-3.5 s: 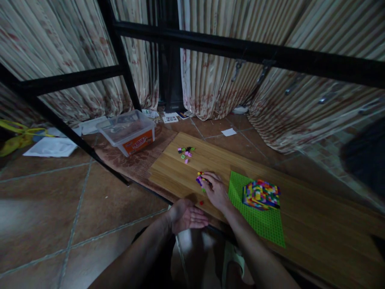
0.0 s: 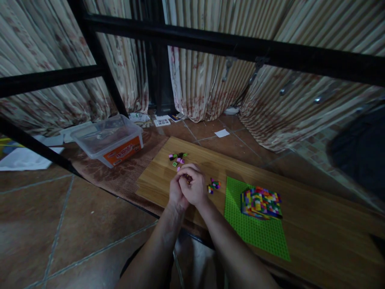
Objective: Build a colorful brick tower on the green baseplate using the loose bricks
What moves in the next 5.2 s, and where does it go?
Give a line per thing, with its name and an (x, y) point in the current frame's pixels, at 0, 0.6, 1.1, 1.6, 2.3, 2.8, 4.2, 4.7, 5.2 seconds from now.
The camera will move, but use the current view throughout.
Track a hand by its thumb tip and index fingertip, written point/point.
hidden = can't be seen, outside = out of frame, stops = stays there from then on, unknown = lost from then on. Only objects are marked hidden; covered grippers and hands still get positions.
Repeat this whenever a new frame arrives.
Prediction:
bunch of small colorful loose bricks: hidden (182, 181) (183, 182) (187, 183) (189, 181) hidden (179, 178) (183, 179) (189, 178)
left hand: (184, 172)/(185, 170) (181, 171)/(183, 165) (183, 171)/(186, 168) (188, 173)/(191, 171) (189, 169)/(193, 169) unknown
right hand: (184, 178)/(177, 177) (212, 176)/(217, 169) (205, 182)/(207, 183) (207, 178)/(209, 179) (192, 170)/(192, 172) (189, 170)/(183, 169) (197, 175)/(197, 176) (195, 178)/(195, 177) (198, 160)/(196, 166)

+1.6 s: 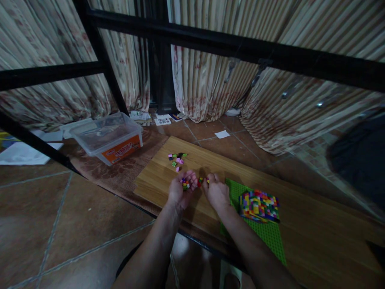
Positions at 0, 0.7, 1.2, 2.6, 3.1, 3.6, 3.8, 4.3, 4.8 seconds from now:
bunch of small colorful loose bricks: (186, 184) (188, 181) hidden (178, 179) (182, 180) (188, 179) (191, 178) (186, 180) (176, 174)
right hand: (206, 179)/(208, 180) (192, 170)/(191, 173) (188, 171)/(182, 169) (196, 175)/(196, 177) (194, 179)/(194, 178) (197, 161)/(195, 166) (196, 166)/(195, 168) (187, 163)/(187, 164) (205, 180)/(214, 173)

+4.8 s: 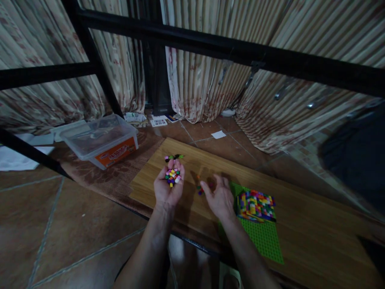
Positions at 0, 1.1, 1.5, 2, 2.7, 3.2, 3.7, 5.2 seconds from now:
bunch of small colorful loose bricks: (173, 177) (184, 182) (182, 181) (160, 177) (190, 184) (220, 192) (224, 193) (226, 195)
left hand: (168, 168)/(170, 159) (181, 170)/(185, 168) (181, 171)/(184, 168) (155, 168)/(156, 161) (189, 170)/(191, 171) (220, 180)/(224, 183) (223, 179)/(228, 184) (225, 182)/(230, 185)
right hand: (202, 181)/(211, 174) (199, 167)/(198, 179) (189, 165)/(181, 170) (203, 173)/(202, 172) (262, 207)/(255, 203) (288, 208)/(285, 207) (276, 205)/(276, 205) (301, 202)/(298, 207)

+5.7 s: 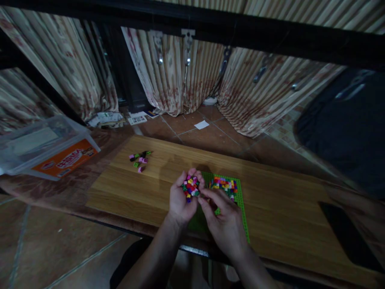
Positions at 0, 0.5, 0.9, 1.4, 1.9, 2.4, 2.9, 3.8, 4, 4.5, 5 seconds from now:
small green brick: hidden hidden hidden hidden hidden hidden hidden hidden hidden (202, 191) (212, 187)
right hand: (202, 201)/(198, 195) (209, 198)/(202, 192) (249, 186)/(246, 181) (228, 188)/(222, 185) (227, 186)/(223, 187) (228, 181)/(226, 175) (224, 181)/(223, 177) (239, 180)/(235, 175) (221, 192)/(216, 186) (204, 195)/(199, 186) (216, 191)/(209, 184)

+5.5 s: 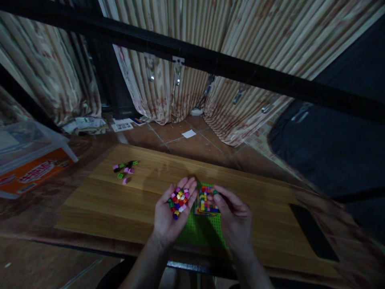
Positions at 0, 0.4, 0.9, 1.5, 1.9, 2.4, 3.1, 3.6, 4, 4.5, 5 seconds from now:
small green brick: (215, 192) (216, 191) (207, 193) (209, 187) hidden hidden hidden hidden hidden hidden hidden
left hand: (177, 187)/(185, 180) (176, 186)/(183, 180) (175, 186)/(184, 180) (175, 185)/(184, 179) (175, 185)/(184, 180) (176, 186)/(185, 180) (179, 187)/(193, 181) (178, 187)/(190, 180) (175, 186)/(187, 178) stops
right hand: (215, 197)/(216, 188) (219, 194)/(215, 191) (211, 195)/(205, 192) (213, 192)/(211, 184) (209, 190)/(208, 187) (212, 190)/(212, 185) (194, 202)/(190, 196) (210, 192)/(206, 190) (212, 193)/(209, 192) (209, 192)/(208, 191) (206, 192)/(209, 189)

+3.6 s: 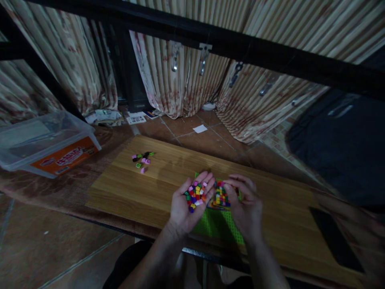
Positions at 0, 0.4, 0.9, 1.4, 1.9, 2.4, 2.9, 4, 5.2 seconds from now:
small pink brick: hidden hidden hidden hidden hidden (206, 187) (238, 180) (238, 190) (236, 188)
left hand: (194, 179)/(206, 173) (191, 178)/(203, 171) (191, 178)/(201, 171) (191, 178)/(202, 171) (193, 178)/(204, 171) (195, 179)/(208, 174) (189, 179)/(198, 172) (193, 186)/(196, 186) (193, 186)/(196, 186)
right hand: (227, 186)/(223, 184) (228, 187)/(224, 186) (224, 186)/(223, 186) (222, 186)/(225, 183) (229, 185)/(227, 181) (210, 189)/(207, 185) (237, 183)/(238, 181) (242, 194)/(236, 189) (235, 189)/(236, 183)

